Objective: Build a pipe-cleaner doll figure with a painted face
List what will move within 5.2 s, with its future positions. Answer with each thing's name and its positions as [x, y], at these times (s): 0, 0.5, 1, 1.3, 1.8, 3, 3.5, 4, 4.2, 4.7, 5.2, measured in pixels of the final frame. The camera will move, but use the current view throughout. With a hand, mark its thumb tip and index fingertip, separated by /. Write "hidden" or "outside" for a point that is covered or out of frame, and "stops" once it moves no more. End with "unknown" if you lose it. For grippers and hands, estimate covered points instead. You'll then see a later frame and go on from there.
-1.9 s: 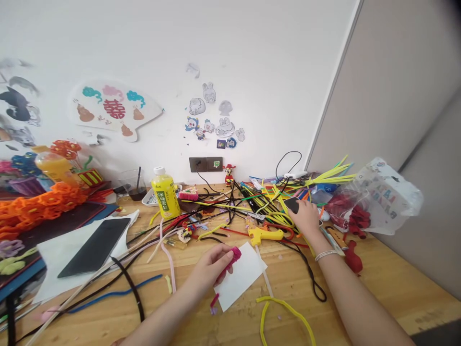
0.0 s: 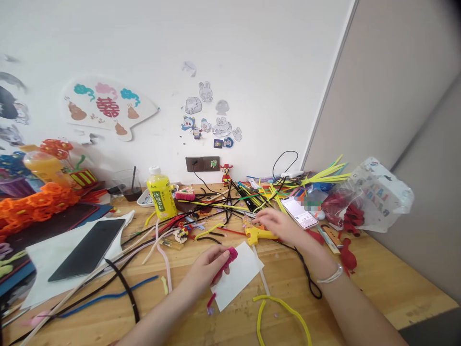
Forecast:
magenta coiled pipe-cleaner piece: [226, 261] [224, 258] [224, 260] [222, 269] [223, 273] [223, 267] stops
right hand: [265, 221]/[258, 219] [228, 256]/[219, 249] [228, 254]/[219, 247] [230, 255]/[219, 244] [229, 256]/[218, 245] [256, 222]/[250, 214] unknown

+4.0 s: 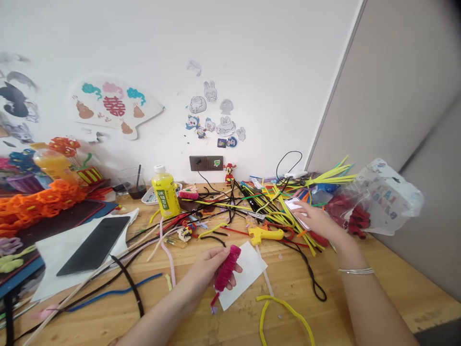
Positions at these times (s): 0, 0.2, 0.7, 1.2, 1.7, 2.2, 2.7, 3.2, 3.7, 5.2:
left hand: [235, 247]/[235, 261] [236, 248]/[236, 261] [239, 251]/[239, 259] [238, 250]/[236, 261] [237, 250]/[233, 262] [237, 249]/[233, 261] [241, 255]/[239, 264] [243, 256]/[239, 266] [239, 252]/[237, 266] [232, 247]/[236, 265]
right hand: [295, 210]/[296, 205] [245, 252]/[234, 235] [235, 263]/[223, 247] [234, 262]/[223, 252] [316, 215]/[311, 210] [315, 218]/[305, 211] [234, 268]/[223, 253] [237, 266]/[224, 254] [236, 262]/[229, 257] [237, 261]/[226, 243]

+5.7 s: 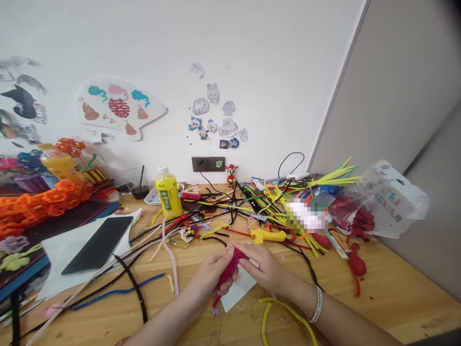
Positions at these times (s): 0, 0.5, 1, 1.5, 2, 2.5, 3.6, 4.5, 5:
magenta coiled pipe-cleaner piece: [230, 267] [232, 266] [234, 266] [231, 267] [233, 266] [233, 267] [234, 267] [236, 258] [236, 258]
left hand: [237, 247]/[237, 266] [238, 250]/[236, 267] [241, 252]/[239, 268] [236, 249]/[238, 265] [241, 253]/[239, 266] [242, 255]/[240, 268] [241, 255]/[239, 266] [248, 260]/[243, 267] [246, 260]/[244, 266]

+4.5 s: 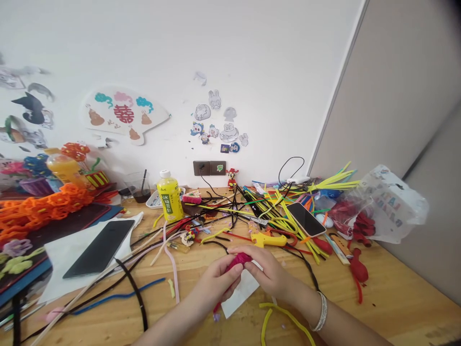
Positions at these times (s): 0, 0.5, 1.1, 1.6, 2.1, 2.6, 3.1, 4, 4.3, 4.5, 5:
magenta coiled pipe-cleaner piece: [237, 262] [237, 262] [234, 270] [235, 271] [232, 269] [233, 258] [234, 258] [231, 248] [207, 245] [202, 242] [195, 247]
left hand: [249, 265]/[244, 272] [247, 265]/[245, 271] [240, 258]/[241, 266] [239, 255]/[242, 266] unknown
right hand: [245, 265]/[232, 253] [245, 265]/[232, 249] [242, 265]/[232, 243] [242, 264]/[229, 247] [240, 266]/[230, 253] [241, 261]/[235, 247] [241, 262]/[236, 250] [240, 251]/[234, 255] [243, 246]/[237, 246] [259, 229]/[254, 228] [283, 220]/[276, 219]

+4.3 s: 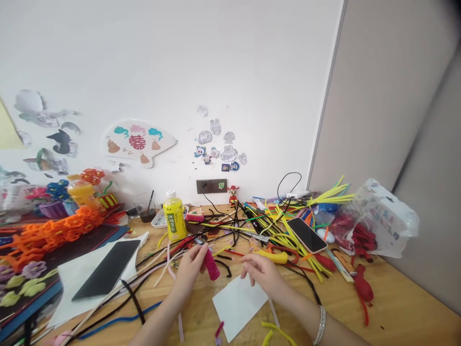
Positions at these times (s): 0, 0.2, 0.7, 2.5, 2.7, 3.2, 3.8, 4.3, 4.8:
magenta coiled pipe-cleaner piece: [210, 263] [206, 260] [199, 266] hidden [209, 273] [208, 272] [210, 271] stops
right hand: [244, 263]/[239, 264] [260, 246]/[255, 245] [284, 236]/[277, 235] [234, 254]/[232, 258] [232, 257]/[231, 259] [228, 250]/[228, 251] [273, 212]/[273, 209] [274, 209]/[274, 206] [276, 205]/[276, 202]

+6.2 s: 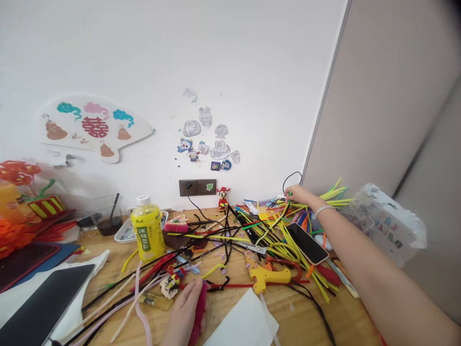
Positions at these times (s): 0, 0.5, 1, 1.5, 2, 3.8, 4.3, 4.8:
green pipe cleaner: [265, 217] [261, 220] [259, 222] [254, 225] stops
right hand: [284, 198]/[283, 196] [291, 200]/[287, 201] [284, 206]/[284, 212] [271, 216]/[270, 212] [264, 220]/[264, 215] [273, 215]/[271, 211] [274, 216]/[273, 212] [271, 219]/[269, 215]

